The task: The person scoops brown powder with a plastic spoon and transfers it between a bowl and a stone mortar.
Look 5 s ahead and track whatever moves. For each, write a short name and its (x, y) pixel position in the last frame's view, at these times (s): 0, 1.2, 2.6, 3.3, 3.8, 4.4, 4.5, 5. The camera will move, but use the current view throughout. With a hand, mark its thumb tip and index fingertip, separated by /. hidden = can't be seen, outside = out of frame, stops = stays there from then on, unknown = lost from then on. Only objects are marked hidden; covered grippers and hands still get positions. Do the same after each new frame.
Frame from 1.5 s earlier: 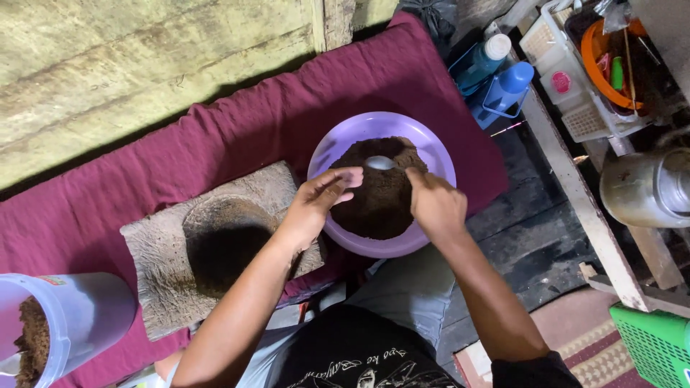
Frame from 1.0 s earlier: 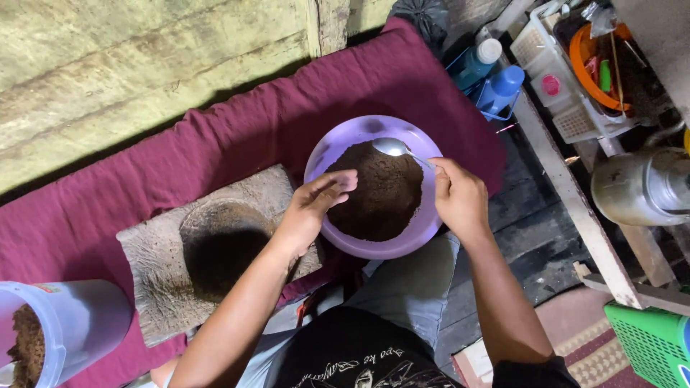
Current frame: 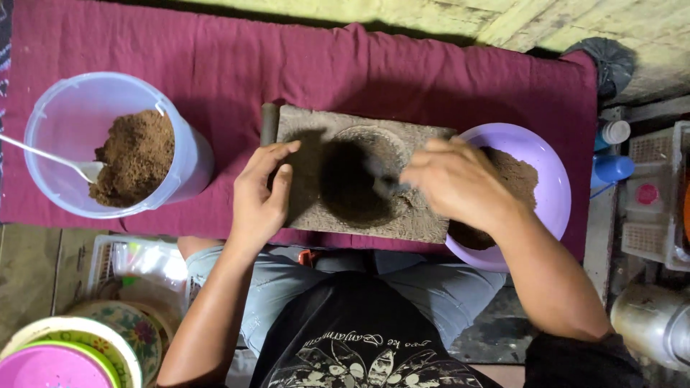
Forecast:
small silvery-white plastic spoon: (390, 180) (378, 169) (362, 165) (363, 156) (373, 161) (388, 197) (388, 201) (385, 204)
right hand: (414, 180)/(413, 189) (398, 168)/(389, 167) (390, 165)/(377, 162) (399, 155)/(376, 149) (412, 167)/(392, 159) (422, 192)/(402, 192) (422, 196)/(403, 197) (421, 199)/(403, 199)

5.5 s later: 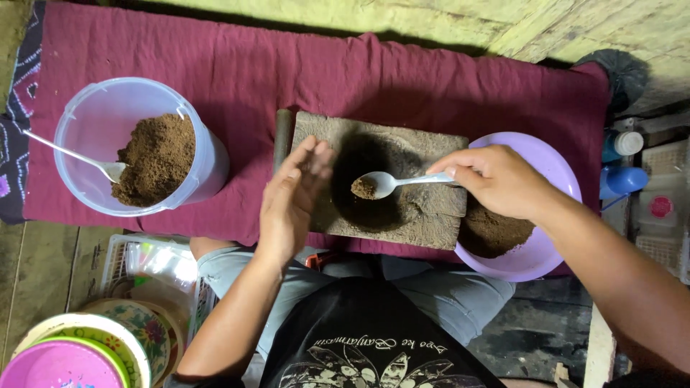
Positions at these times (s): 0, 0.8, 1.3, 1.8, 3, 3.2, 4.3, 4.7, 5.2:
small silvery-white plastic spoon: (408, 181) (557, 200) (535, 215) (526, 212) (572, 190) (538, 171) (376, 200) (389, 172) (400, 193)
left hand: (296, 171)/(314, 140) (510, 233)/(521, 196) (509, 239)/(512, 232) (508, 240)/(509, 235) (482, 223)/(490, 217) (418, 201)/(428, 198) (321, 170)/(332, 165) stops
right hand: (453, 174)/(431, 173) (616, 249)/(589, 214) (554, 243)/(550, 235) (531, 231)/(528, 225) (611, 205)/(596, 199) (586, 180)/(566, 177) (386, 202)/(373, 211) (406, 176)/(400, 176) (416, 188)/(411, 191)

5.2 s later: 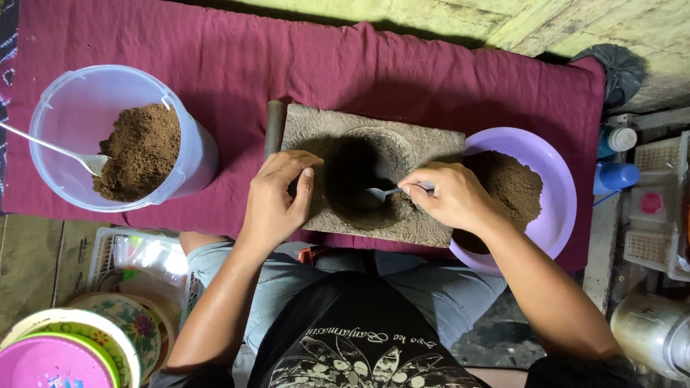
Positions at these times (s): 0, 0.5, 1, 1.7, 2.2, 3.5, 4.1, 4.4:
small silvery-white plastic spoon: (391, 192) (405, 188) (567, 198) (533, 222) (530, 199) (532, 195) (498, 158) (490, 162)
left hand: (308, 167)/(322, 165) (311, 173)/(333, 167) (488, 210)/(497, 195) (480, 218)/(472, 204) (491, 188)/(489, 179) (471, 180)/(471, 175) (486, 140)/(482, 129) (497, 133)/(487, 124)
right hand: (408, 186)/(403, 189) (435, 176)/(426, 177) (616, 211)/(602, 205) (555, 240)/(550, 239) (554, 214)/(553, 214) (556, 194)/(549, 196) (598, 209)/(606, 198) (595, 213)/(578, 203)

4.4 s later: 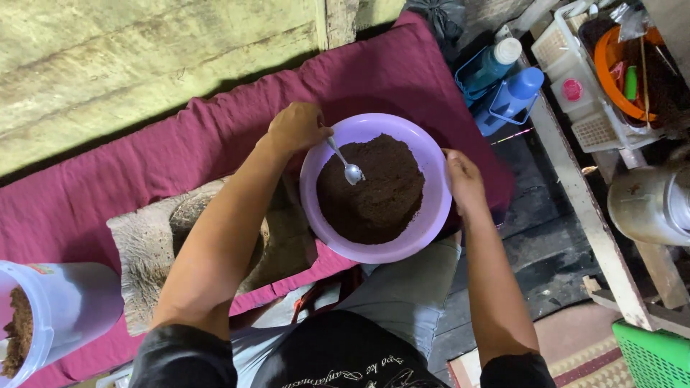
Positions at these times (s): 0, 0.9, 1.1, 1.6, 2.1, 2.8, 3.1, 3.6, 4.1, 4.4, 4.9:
small silvery-white plastic spoon: (342, 158) (339, 179) (338, 183) (351, 188) (366, 193) (367, 203) (368, 207) (369, 214) hidden hidden hidden
left hand: (327, 132)/(319, 128) (328, 200)/(327, 205) (328, 167)/(326, 171) (358, 157)/(358, 163) (338, 188)/(332, 199) (334, 140)/(336, 141) (327, 172)/(323, 177) (347, 195)/(342, 213) (341, 168)/(344, 178) (368, 173)/(370, 185) (329, 220)/(328, 237)
right hand: (453, 152)/(439, 150) (430, 166)/(429, 160) stops

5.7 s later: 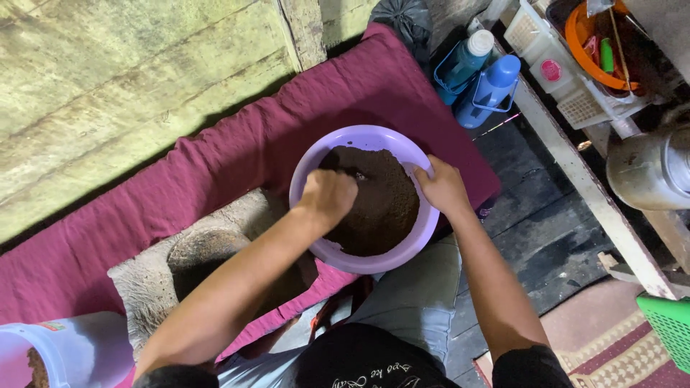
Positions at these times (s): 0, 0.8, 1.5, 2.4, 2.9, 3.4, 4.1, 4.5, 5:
small silvery-white plastic spoon: (359, 177) hidden hidden hidden hidden (382, 223) (362, 174) (362, 162) (366, 172)
left hand: (341, 189)/(343, 200) (334, 163)/(340, 173) (326, 199)/(326, 210) (336, 155)/(341, 156) (338, 201)/(337, 220) (358, 217)/(351, 232) (342, 146)/(342, 145) (312, 142)/(312, 145) (310, 169)/(305, 180)
right hand: (418, 167)/(417, 170) (417, 166)/(416, 168) (433, 163)/(432, 170) (435, 163)/(432, 170) (433, 164)/(432, 168) (433, 164)/(432, 168) (431, 163)/(433, 170) (435, 160)/(444, 143) (376, 146)/(378, 150)

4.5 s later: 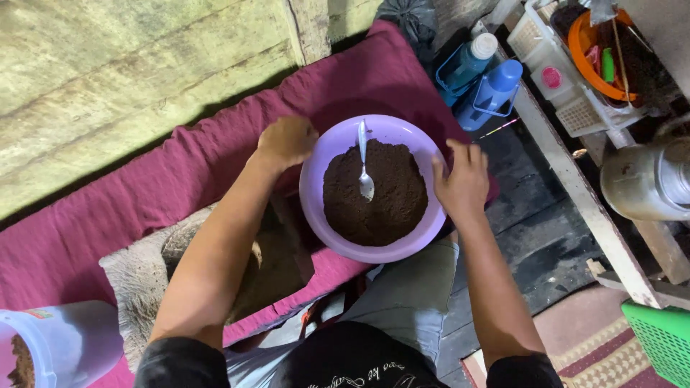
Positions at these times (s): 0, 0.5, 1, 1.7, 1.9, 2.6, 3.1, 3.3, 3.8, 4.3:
small silvery-white plastic spoon: (363, 160) (367, 170) (389, 138) (379, 185) (400, 151) (387, 196) (406, 164) (408, 153) (392, 210) (379, 146)
left hand: (314, 137)/(313, 140) (311, 164)/(304, 175) (309, 167)/(305, 171) (312, 163)/(309, 147) (330, 140)/(329, 130) (335, 135)/(334, 129) stops
right hand: (437, 161)/(448, 144) (379, 144)/(380, 148) (414, 160)/(403, 146) (411, 192)/(392, 185) (429, 182)/(417, 162) (422, 205)/(406, 199) (433, 187)/(421, 171) (430, 182)/(424, 162) (426, 215)/(405, 210) (413, 166)/(395, 155)

